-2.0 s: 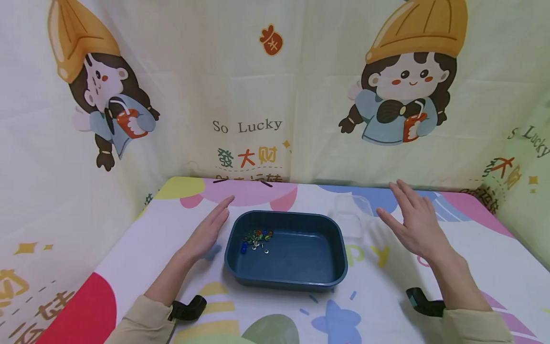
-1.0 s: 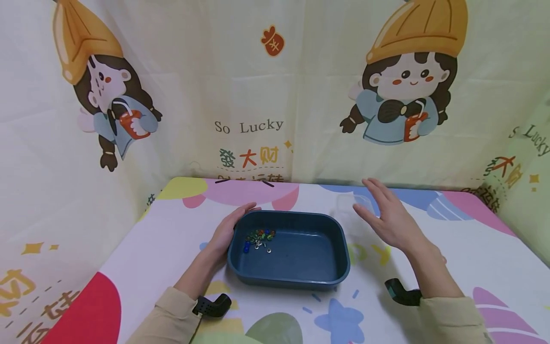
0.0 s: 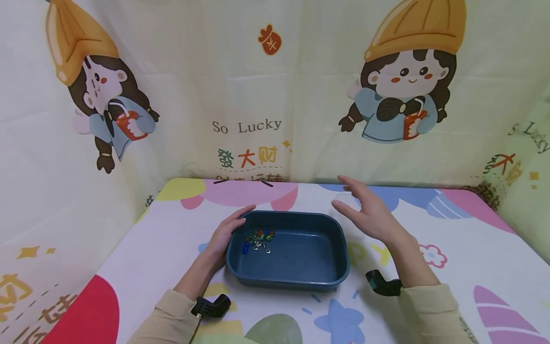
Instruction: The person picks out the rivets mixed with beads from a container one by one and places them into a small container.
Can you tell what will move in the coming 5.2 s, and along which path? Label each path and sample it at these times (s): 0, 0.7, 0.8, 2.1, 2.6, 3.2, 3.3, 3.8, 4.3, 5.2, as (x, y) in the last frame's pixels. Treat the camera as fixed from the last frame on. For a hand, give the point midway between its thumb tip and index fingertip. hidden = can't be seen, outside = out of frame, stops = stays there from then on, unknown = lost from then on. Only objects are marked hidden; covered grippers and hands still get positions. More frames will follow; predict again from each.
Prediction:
right hand: (337, 191) (317, 193) (313, 194) (315, 188) (304, 182) (292, 184) (290, 185) (284, 186) (274, 186) (264, 201)

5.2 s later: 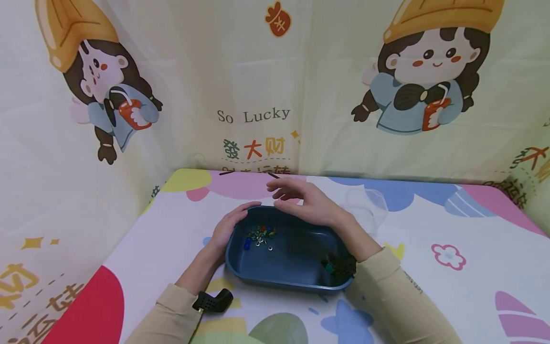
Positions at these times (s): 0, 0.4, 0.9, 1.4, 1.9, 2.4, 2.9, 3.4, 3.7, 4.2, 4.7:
small silver rivet: (270, 248) (270, 248) (270, 248) (270, 248) (270, 248) (270, 251) (271, 252) (274, 249) (275, 239) (277, 228) (278, 223)
right hand: (270, 197) (267, 208) (262, 225) (264, 239) (266, 250) (267, 255) (269, 257) (272, 253) (272, 243) (275, 231) (276, 226)

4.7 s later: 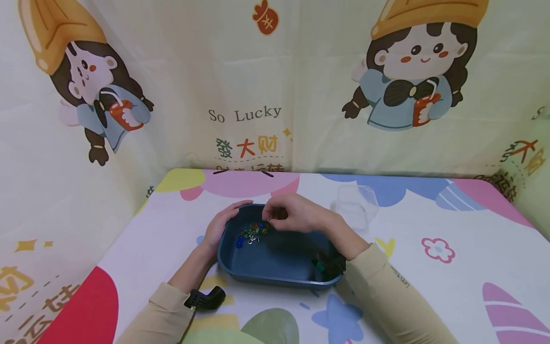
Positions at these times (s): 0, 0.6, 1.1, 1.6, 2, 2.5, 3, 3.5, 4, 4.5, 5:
small silver rivet: (267, 221) (269, 213) (289, 199) (317, 184) (335, 185) (347, 189) (350, 194) (350, 209) stops
right hand: (266, 224) (268, 217) (289, 202) (319, 188) (337, 187) (349, 192) (352, 198) (352, 196) (346, 186) (331, 179) (300, 179)

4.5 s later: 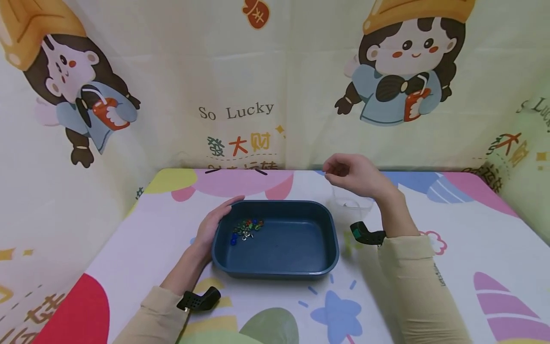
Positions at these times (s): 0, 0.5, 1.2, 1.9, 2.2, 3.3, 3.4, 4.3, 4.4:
right hand: (326, 176) (296, 177) (276, 187) (264, 204) (258, 210) (249, 239) (249, 241) (249, 250) (249, 250)

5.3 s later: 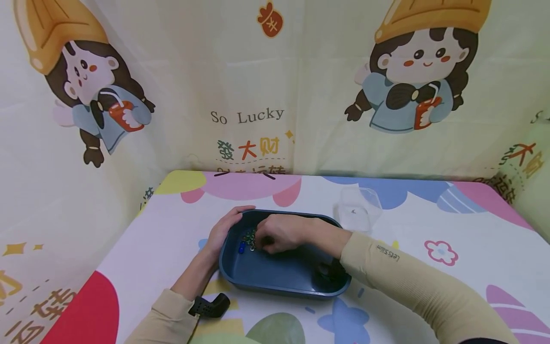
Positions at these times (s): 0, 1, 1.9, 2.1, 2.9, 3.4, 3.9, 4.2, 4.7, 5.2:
small silver rivet: (260, 247) (262, 231) (278, 202) (290, 197) (337, 185) (344, 190) (350, 193) hidden hidden hidden
right hand: (259, 253) (263, 233) (279, 206) (290, 200) (339, 187) (347, 192) (352, 194) (346, 197) (339, 200) (337, 202)

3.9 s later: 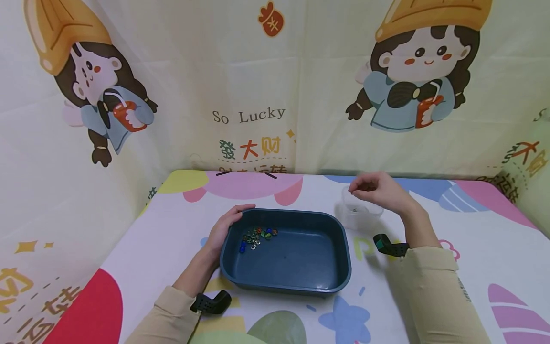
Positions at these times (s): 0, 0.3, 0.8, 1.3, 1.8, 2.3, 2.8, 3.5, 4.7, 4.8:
right hand: (353, 193) (347, 196) (340, 199) (338, 200) (334, 201) (326, 198) (314, 203) (309, 196) (259, 218) (258, 220)

